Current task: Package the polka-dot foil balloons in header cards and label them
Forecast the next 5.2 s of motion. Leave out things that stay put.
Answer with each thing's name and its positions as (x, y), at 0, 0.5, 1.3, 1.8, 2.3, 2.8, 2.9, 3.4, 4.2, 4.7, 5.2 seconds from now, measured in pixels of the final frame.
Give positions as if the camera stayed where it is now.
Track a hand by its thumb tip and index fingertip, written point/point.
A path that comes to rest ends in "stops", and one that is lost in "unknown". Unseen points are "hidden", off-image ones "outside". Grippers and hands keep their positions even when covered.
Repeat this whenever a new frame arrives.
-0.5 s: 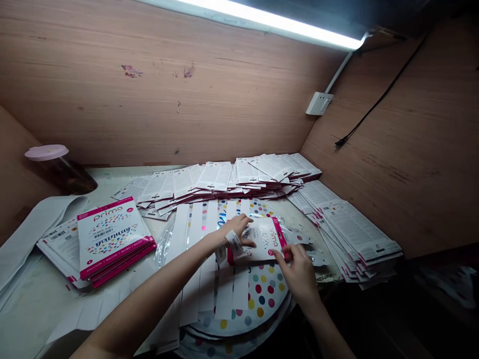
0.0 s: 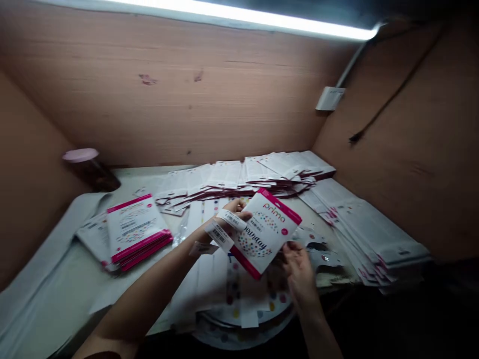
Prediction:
bundle of pink-and-white balloon packets: (263, 232) (137, 221) stops
bundle of pink-and-white balloon packets: hidden hidden (376, 225) (391, 224) (360, 241) (319, 263) (323, 266) (310, 264) (332, 282) (297, 253) (260, 236)
barcode sticker: (261, 225) (137, 218) stops
left hand: (247, 213)/(247, 214) (141, 220)/(126, 215) (215, 253)/(217, 245) (220, 254)/(222, 248) (276, 275)/(269, 235) (290, 263)/(292, 246) (290, 264)/(294, 249) (295, 271)/(298, 252) (289, 263)/(294, 261) (273, 249)/(266, 229) (245, 258)/(252, 247)
right hand: (286, 249)/(290, 246) (257, 246)/(260, 239) (355, 234)/(366, 222) (372, 231)/(369, 219) unknown

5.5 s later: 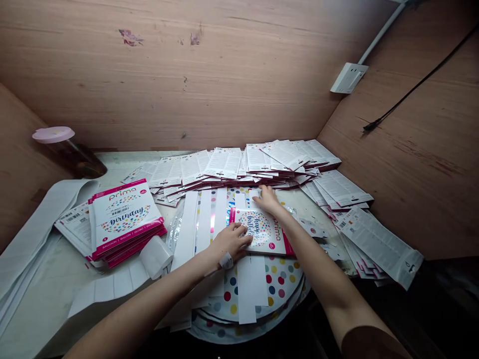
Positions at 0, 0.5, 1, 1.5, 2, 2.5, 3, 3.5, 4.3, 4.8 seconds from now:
white paper band: (258, 271) (257, 262) (257, 275) (259, 250) (258, 239) (259, 238) (257, 238) (257, 241) (258, 245) (257, 245)
barcode sticker: hidden hidden hidden hidden hidden hidden (230, 245) (232, 244) (258, 230) (256, 229)
left hand: (244, 254)/(250, 244) (246, 253)/(252, 232) (249, 257)/(255, 230) (249, 258)/(255, 229) (246, 259)/(255, 235) (246, 258)/(256, 230) (248, 258)/(258, 230) (248, 244)/(256, 229) (248, 250)/(251, 236) (248, 252)/(247, 238)
right hand: (253, 199)/(257, 193) (260, 220)/(254, 222) (263, 302)/(258, 287) (276, 266)/(269, 268) (262, 226)/(261, 230) (260, 225)/(262, 229) (260, 225)/(263, 230) (238, 235)/(232, 227) (260, 221)/(264, 220) (256, 220)/(261, 215)

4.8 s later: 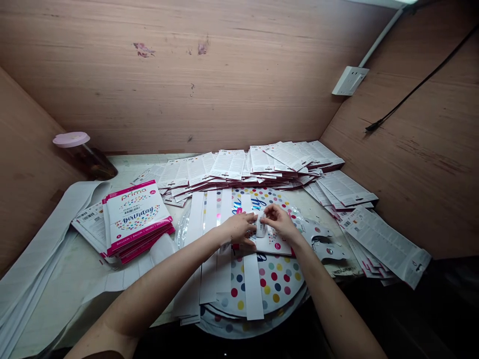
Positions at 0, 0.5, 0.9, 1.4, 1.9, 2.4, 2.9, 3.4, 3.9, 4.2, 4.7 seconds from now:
bundle of pink-and-white balloon packets: (265, 233) (265, 233) (262, 232) (265, 227) (199, 215) (131, 203) stops
bundle of pink-and-white balloon packets: hidden hidden hidden hidden hidden hidden (398, 233) (386, 237) (385, 250) (323, 250) (323, 257)
left hand: (254, 249)/(252, 236) (254, 249)/(259, 233) (254, 249)/(261, 218) (257, 209)/(255, 203) unknown
right hand: (261, 218)/(266, 213) (260, 217)/(264, 207) (262, 235)/(266, 217) (276, 251)/(279, 235) (336, 242)/(337, 233) (366, 239)/(381, 228) (378, 239)/(375, 223) (360, 244)/(374, 230) (418, 252)/(399, 239) (367, 274)/(337, 248) (344, 265)/(359, 242)

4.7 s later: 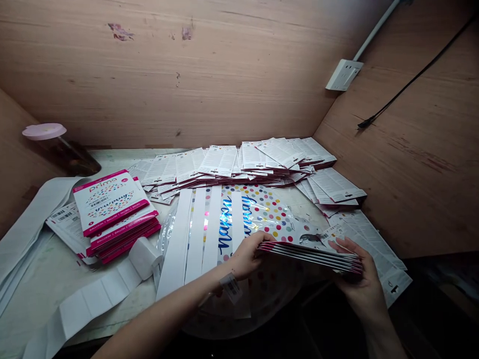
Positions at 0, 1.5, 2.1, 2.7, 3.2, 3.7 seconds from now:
bundle of pink-and-white balloon packets: (308, 256) (239, 238) (242, 238) (238, 238) (239, 239) (246, 241)
white paper band: (238, 221) (237, 276) (234, 278) (236, 245) (235, 246) hidden
left hand: (271, 255)/(277, 246) (231, 263)/(232, 241) (234, 265)/(240, 236) (228, 264)/(240, 221) (229, 265)/(241, 220) (238, 239)/(244, 221)
right hand: (329, 264)/(345, 241) (240, 212)/(239, 213) (243, 319)/(236, 309) (239, 225)/(240, 230) (239, 225)/(240, 230) (217, 248)/(212, 242)

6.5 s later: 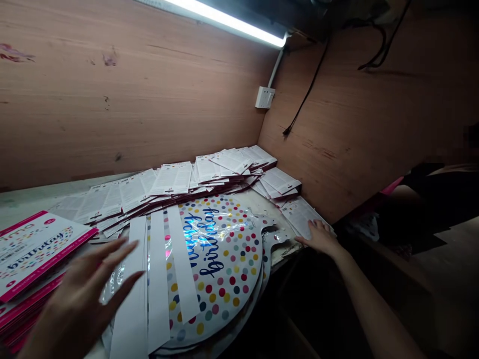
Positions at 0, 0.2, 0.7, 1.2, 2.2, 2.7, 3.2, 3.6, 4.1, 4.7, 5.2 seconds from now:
bundle of pink-and-white balloon packets: (307, 217) (307, 217) (306, 214) (298, 225) (268, 271) (179, 255) (175, 259) stops
white paper band: (182, 263) (182, 263) (182, 263) (182, 263) (182, 263) (182, 263) (169, 285) (157, 304) (164, 302) (160, 272) (168, 268)
left hand: (130, 276)/(132, 250) (160, 286)/(175, 263) (163, 293)/(174, 279) (197, 294)/(197, 255) (236, 279)/(238, 268) (173, 282)/(167, 252) (179, 285)/(182, 265) (180, 282)/(177, 265) (181, 284)/(182, 255) (171, 282)/(180, 250) (182, 275)/(181, 238)
right hand: (301, 233)/(310, 220) (301, 231)/(306, 216) (308, 226)/(305, 217) unknown

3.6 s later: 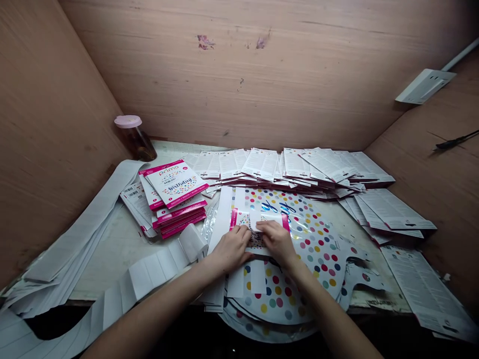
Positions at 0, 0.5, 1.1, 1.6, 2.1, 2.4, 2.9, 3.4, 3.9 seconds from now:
bundle of pink-and-white balloon packets: (259, 232) (262, 234) (262, 234) (263, 236) (265, 241) (265, 238) (262, 237) (258, 237) (204, 177)
white paper band: (257, 267) (258, 268) (257, 241) (262, 241) (256, 236) (258, 240) hidden hidden hidden
left hand: (252, 254)/(252, 239) (253, 256)/(257, 233) (248, 250)/(259, 228) (255, 249)/(261, 218) (254, 241)/(258, 213) (255, 246)/(258, 212) (254, 242)/(257, 211) (256, 231)/(259, 212) (191, 176)/(188, 170)
right hand: (261, 228)/(254, 228) (265, 284)/(256, 276) (257, 235)/(258, 239) (255, 233)/(257, 236) (220, 269)/(211, 262) (225, 298)/(217, 299) (257, 227)/(259, 225) (258, 247)/(267, 222) unknown

